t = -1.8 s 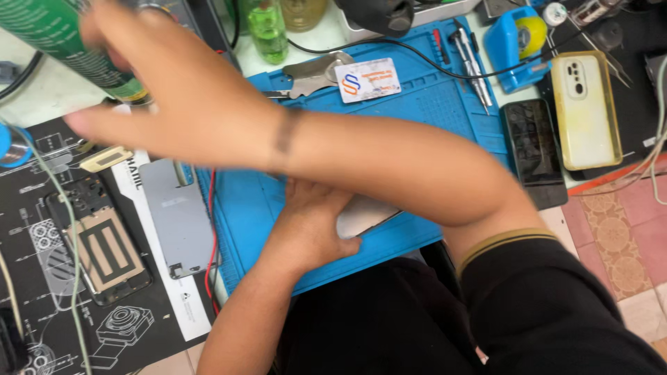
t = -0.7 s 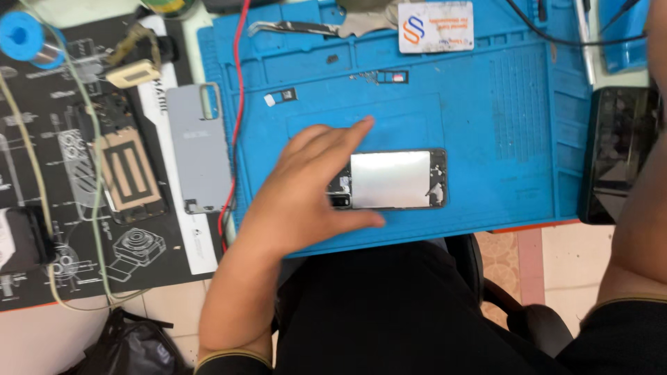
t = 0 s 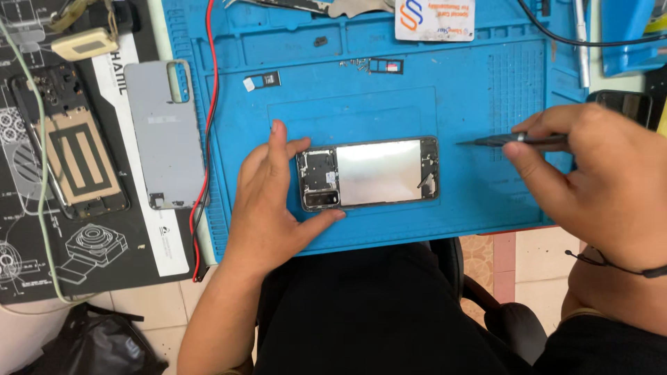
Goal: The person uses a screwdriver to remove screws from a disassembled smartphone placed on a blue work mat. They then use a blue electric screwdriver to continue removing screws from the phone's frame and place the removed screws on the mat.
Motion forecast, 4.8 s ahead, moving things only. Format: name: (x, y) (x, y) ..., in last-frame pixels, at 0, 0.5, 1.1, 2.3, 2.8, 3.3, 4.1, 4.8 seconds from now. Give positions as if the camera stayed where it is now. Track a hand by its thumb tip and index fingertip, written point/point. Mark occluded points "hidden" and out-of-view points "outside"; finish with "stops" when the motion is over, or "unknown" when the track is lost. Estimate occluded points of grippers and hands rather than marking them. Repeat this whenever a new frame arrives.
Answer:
silver precision screwdriver: (526, 140) (484, 126) (470, 126) (465, 134) (502, 132) (555, 133) (603, 131) (513, 150)
left hand: (340, 216)/(271, 119) (333, 217)/(257, 121) (337, 219)/(263, 121) (337, 221)/(280, 124) (365, 191)/(351, 122) (458, 146)/(484, 43) (445, 80)/outside (330, 199)/(285, 124)
right hand: (504, 140)/(536, 122) (464, 128)/(494, 109) (456, 147)/(511, 119) (471, 150)/(456, 105) (501, 146)/(509, 118) (558, 137)/(592, 111) (603, 135)/(645, 115) (491, 147)/(510, 139)

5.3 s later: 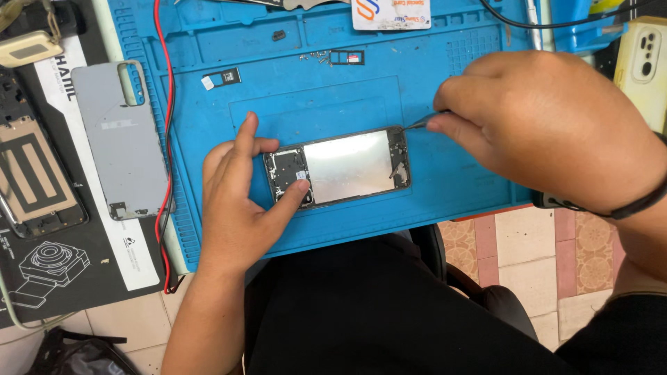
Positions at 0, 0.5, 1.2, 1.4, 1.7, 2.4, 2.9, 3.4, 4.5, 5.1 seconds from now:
silver precision screwdriver: (432, 119) (423, 119) (443, 114) (458, 111) (486, 115) (488, 125) (484, 122) (492, 110) (479, 101) (477, 95)
left hand: (301, 187)/(250, 115) (324, 222)/(260, 120) (322, 216)/(269, 123) (323, 221)/(279, 131) (328, 193)/(304, 133) (402, 150)/(469, 85) (416, 138)/(479, 87) (403, 123)/(447, 36) (395, 140)/(410, 109) (236, 259)/(236, 250)
right hand: (431, 131)/(455, 112) (424, 136)/(452, 101) (451, 136)/(434, 101) (459, 125)/(461, 102) (491, 112)/(502, 100) (490, 121)/(500, 125) (490, 124)/(502, 123) (487, 122)/(500, 128) (478, 125)/(492, 127) (502, 114)/(504, 111)

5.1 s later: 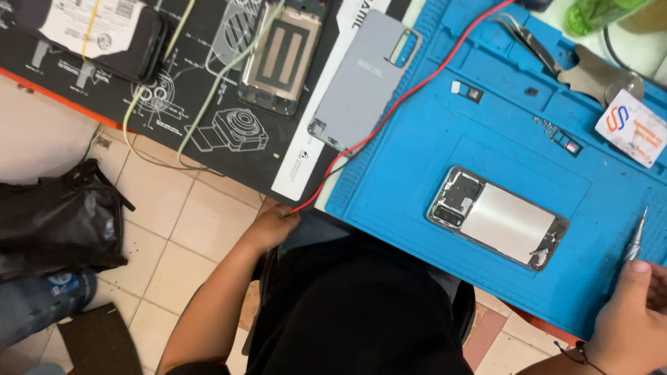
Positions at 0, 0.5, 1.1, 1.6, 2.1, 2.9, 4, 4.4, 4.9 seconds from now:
opened smartphone with silver battery: (497, 218) (497, 218) (497, 218) (497, 218) (497, 218) (501, 202) stops
silver precision screwdriver: (634, 248) outside stops
blue electric screwdriver: hidden hidden hidden hidden hidden (584, 371) outside (589, 366) (559, 358)
left hand: (300, 218)/(301, 211) (301, 148)/(307, 136) (290, 178)/(283, 169) (296, 264)/(296, 251) (371, 335)/(395, 296) (449, 213)/(469, 139) (454, 222)/(467, 150) (456, 222)/(470, 149) (465, 233)/(476, 146)
right hand: (632, 276)/(634, 274) (654, 294)/(659, 295) outside outside unknown

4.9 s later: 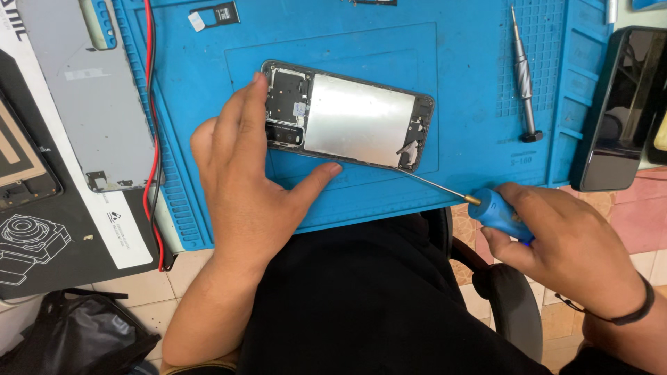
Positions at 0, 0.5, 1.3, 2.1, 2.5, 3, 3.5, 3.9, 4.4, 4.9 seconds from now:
opened smartphone with silver battery: (347, 116) (347, 118) (346, 116) (355, 122) (359, 116) (362, 113) (368, 111) stops
blue electric screwdriver: (500, 214) (493, 215) (490, 199) (491, 184) (493, 185) (483, 179) (487, 175) (473, 175) (479, 171) (465, 177)
left hand: (337, 168)/(261, 80) (335, 166)/(267, 84) (344, 166)/(301, 47) (331, 169)/(296, 56) (339, 168)/(292, 51) (341, 163)/(294, 49) (332, 168)/(298, 47) (324, 169)/(288, 44) (326, 168)/(289, 45) (300, 166)/(264, 48)
right hand: (486, 234)/(505, 189) (478, 237)/(502, 193) (479, 217)/(495, 174) (484, 203)/(495, 159) (485, 204)/(496, 161) (479, 199)/(483, 155) (485, 192)/(488, 151) (472, 197)/(475, 154) (476, 190)/(481, 149) (467, 198)/(468, 150)

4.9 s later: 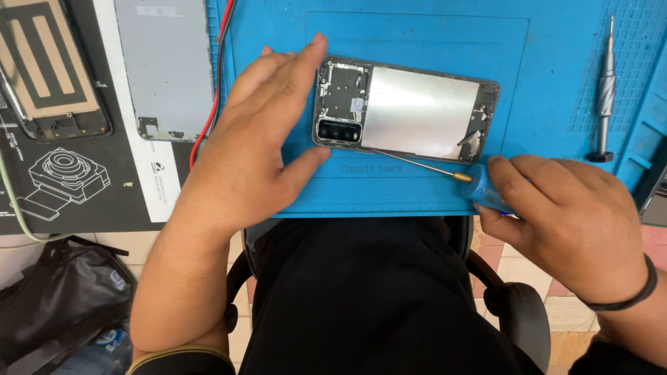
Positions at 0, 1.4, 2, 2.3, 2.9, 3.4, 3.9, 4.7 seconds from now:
opened smartphone with silver battery: (405, 108) (405, 111) (398, 112) (396, 114) (393, 113) (393, 114) (392, 119) (392, 119)
blue electric screwdriver: (487, 189) (439, 194) (425, 196) (436, 191) (433, 186) (441, 190) (476, 203) (512, 217)
left hand: (333, 152)/(327, 34) (312, 151)/(323, 41) (301, 148)/(303, 33) (297, 148)/(295, 29) (297, 148)/(286, 29) (295, 150)/(286, 35) (344, 201)/(346, 166) (300, 207)/(295, 202)
right hand: (485, 209)/(495, 163) (440, 215)/(449, 170) (427, 218)/(435, 174) (440, 212)/(441, 166) (435, 208)/(438, 160) (444, 207)/(443, 162) (464, 221)/(454, 167) (476, 241)/(491, 197)

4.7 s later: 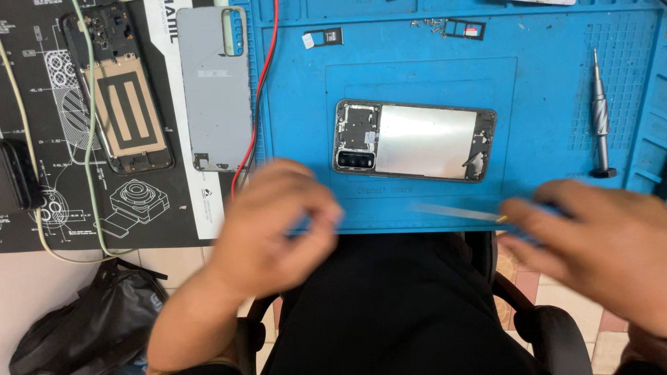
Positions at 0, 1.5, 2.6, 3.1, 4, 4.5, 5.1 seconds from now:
blue electric screwdriver: (532, 224) (589, 203) (549, 210) (546, 209) (524, 207) (516, 206) (533, 198)
left hand: (339, 212)/(335, 208) (359, 188)/(361, 78) (350, 181)/(358, 81) (352, 183)/(359, 85) (352, 186)/(360, 89) stops
right hand: (499, 248)/(510, 207) (567, 218)/(567, 176) (540, 226)/(536, 179) (537, 227)/(536, 180) (517, 225)/(518, 178) (511, 227)/(512, 178) (521, 217)/(525, 170)

